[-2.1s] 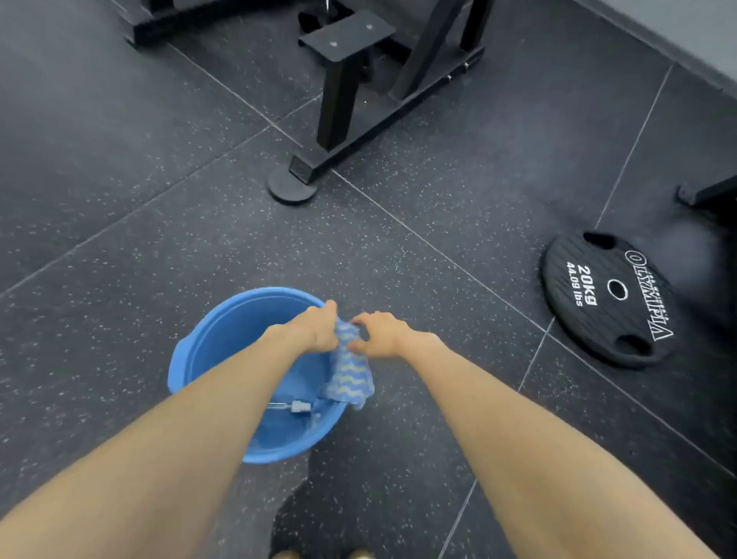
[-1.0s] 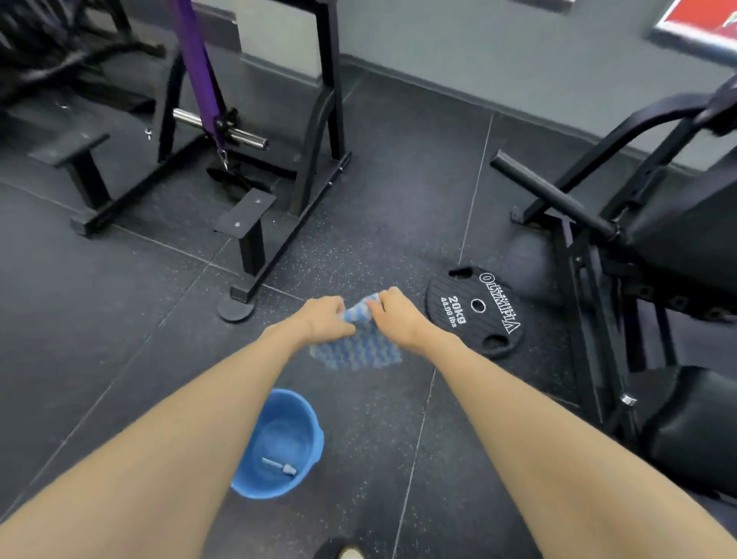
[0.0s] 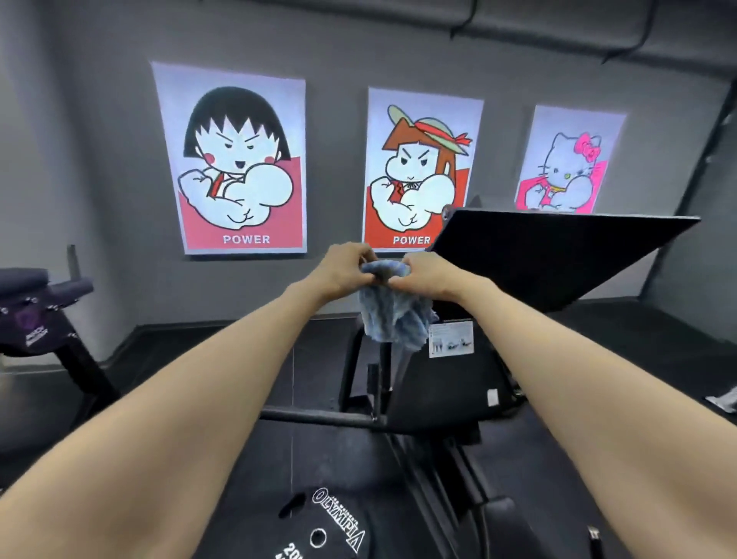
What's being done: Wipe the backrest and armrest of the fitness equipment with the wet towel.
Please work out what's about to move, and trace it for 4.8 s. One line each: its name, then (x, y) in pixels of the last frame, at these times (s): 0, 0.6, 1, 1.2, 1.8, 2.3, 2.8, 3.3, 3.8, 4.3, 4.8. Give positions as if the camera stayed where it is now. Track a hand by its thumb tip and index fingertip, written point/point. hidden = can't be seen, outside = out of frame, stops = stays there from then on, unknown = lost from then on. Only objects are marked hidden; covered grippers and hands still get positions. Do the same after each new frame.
blue and white towel: (394, 305) (434, 226) (447, 240) (453, 246) (467, 261) (516, 213) (497, 224) (478, 235) (481, 224) (507, 227) (560, 229)
left hand: (374, 277)/(372, 269) (386, 218)/(380, 195) (376, 228)/(382, 222) (383, 236)/(386, 235) (407, 238)/(416, 237) (444, 244)/(450, 240) (443, 245)/(447, 240) (444, 245)/(448, 241) (443, 246)/(444, 241) (445, 243)/(452, 235) (482, 208)/(491, 204)
right hand: (388, 281)/(404, 284) (431, 229)/(438, 216) unknown

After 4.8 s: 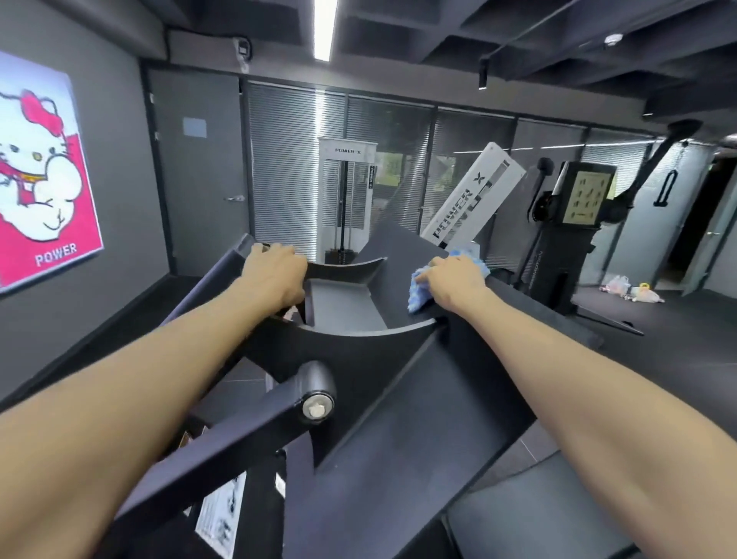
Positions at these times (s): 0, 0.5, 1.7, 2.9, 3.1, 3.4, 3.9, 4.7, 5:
blue and white towel: (440, 278) (413, 264) (303, 286) (330, 293) (305, 321) (309, 292) (336, 301) (343, 296) (329, 319)
left hand: (298, 282)/(297, 269) (275, 278)/(272, 272) (277, 267)/(281, 263) (263, 252)/(268, 251) (263, 252)/(268, 247) (261, 252)/(268, 250) (262, 252)/(267, 252) (264, 252)/(267, 249) (262, 252)/(261, 251)
right hand: (436, 279)/(428, 271) (403, 274)/(393, 266) (306, 292)/(297, 296) (339, 308)/(327, 292) (306, 314)/(297, 327) (316, 305)/(318, 311) (337, 307)/(327, 298) (335, 305)/(340, 291) (334, 337)/(334, 321)

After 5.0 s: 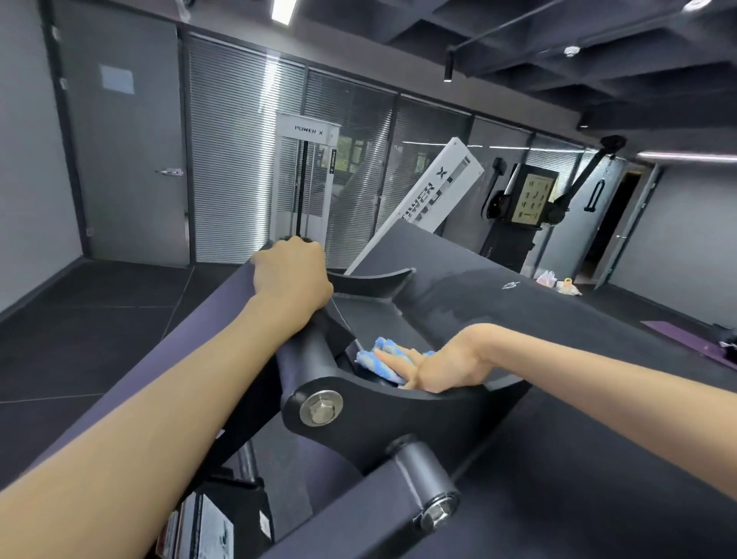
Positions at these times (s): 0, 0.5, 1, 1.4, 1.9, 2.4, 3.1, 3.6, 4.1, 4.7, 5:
blue and white towel: (385, 358) (402, 317) (433, 325) (450, 348) (472, 346) (457, 336) (463, 263) (456, 255) (463, 249) (491, 282) (498, 286)
left hand: (305, 273)/(307, 272) (306, 272)/(309, 271) (309, 269)/(310, 267) (309, 272)/(308, 270) (309, 275)/(308, 270) (317, 279)/(310, 274) (316, 270)/(313, 272) (319, 268)/(319, 268) (317, 271)/(318, 269) (312, 277)/(321, 265) (315, 282)/(323, 275)
right hand: (400, 385)/(384, 358) (414, 320)/(393, 308) (444, 332)/(445, 337) (464, 358)/(456, 371) (476, 367)/(469, 376) (461, 348)/(450, 351) (438, 266)/(440, 263) (430, 257)/(429, 259) (443, 267)/(438, 267) (483, 292)/(472, 305) (510, 305)/(477, 286)

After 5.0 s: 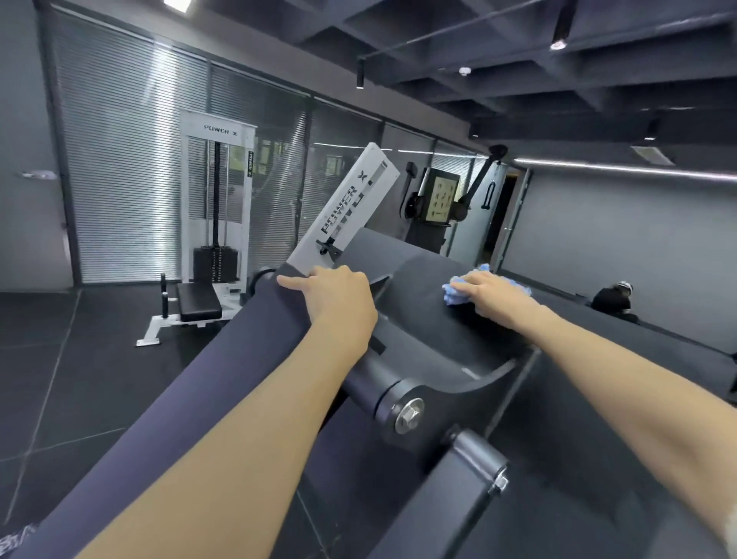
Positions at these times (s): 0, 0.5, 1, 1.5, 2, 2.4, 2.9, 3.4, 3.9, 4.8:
blue and white towel: (474, 285) (451, 282) (503, 302) (597, 351) (571, 375) (574, 359) (545, 363) (495, 383) (500, 367) (489, 434)
left hand: (344, 300)/(343, 292) (341, 298)/(339, 285) (373, 297)/(370, 295) (461, 385)/(453, 375) (479, 386)/(469, 372) (470, 384)/(464, 378) (491, 373)/(485, 361) (446, 334)/(449, 329) (456, 367)/(450, 379) (459, 381)/(456, 381)
right hand: (487, 300)/(455, 287) (460, 297)/(440, 295) (509, 298)/(483, 302) (578, 378)/(558, 370) (548, 380)/(541, 387) (563, 351)/(554, 345) (540, 361)/(520, 364) (510, 384)/(488, 383) (505, 364)/(491, 351) (491, 458)/(490, 444)

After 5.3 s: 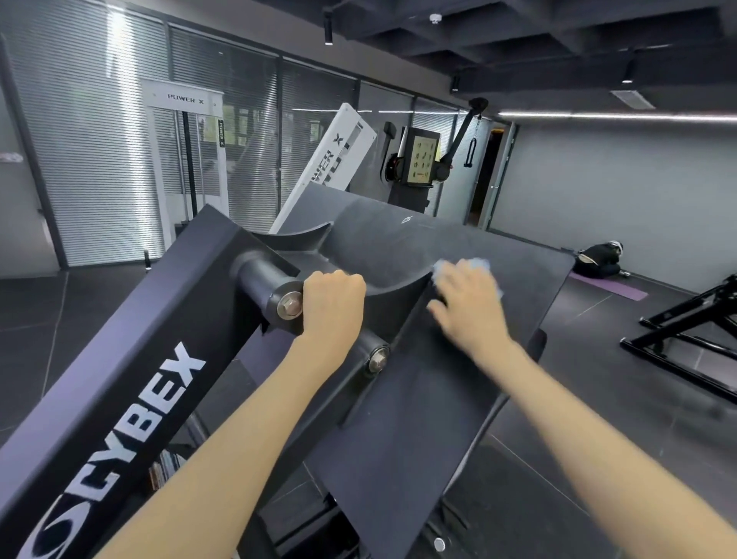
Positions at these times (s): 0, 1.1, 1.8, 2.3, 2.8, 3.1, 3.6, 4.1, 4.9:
blue and white towel: (470, 274) (490, 293) (402, 393) (367, 439) (372, 425) (394, 400) (388, 435) (374, 470) (337, 465)
left hand: (347, 288)/(349, 291) (348, 301)/(350, 307) (344, 297)/(352, 301) (351, 382)/(341, 344) (341, 403)/(303, 389) (340, 403)/(301, 390) (341, 403)/(300, 392) (342, 403)/(300, 390) (340, 401)/(290, 400)
right hand: (441, 300)/(448, 295) (496, 303)/(479, 294) (395, 400)/(385, 402) (357, 490)/(343, 473) (352, 448)/(347, 431) (387, 417)/(392, 402) (404, 443)/(388, 444) (385, 498)/(364, 486) (365, 495)/(344, 489)

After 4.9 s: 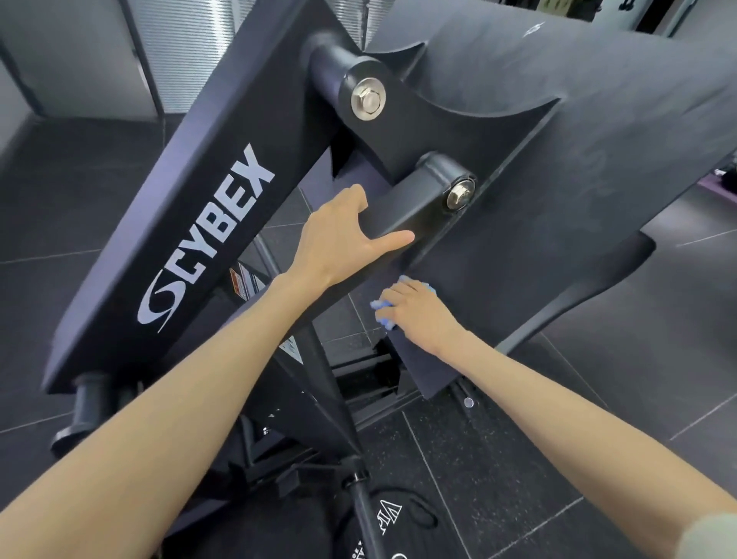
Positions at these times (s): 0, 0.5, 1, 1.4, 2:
blue and white towel: (393, 305) (398, 359) (420, 348) (465, 279) (402, 308)
left hand: (408, 231)/(356, 221) (410, 230)/(356, 223) (408, 231)/(358, 220) (407, 234)/(360, 221) (328, 224)/(321, 256)
right hand: (415, 335)/(396, 326) (444, 376)/(415, 377) (420, 369)/(405, 357) (471, 294)/(455, 284) (421, 350)/(395, 335)

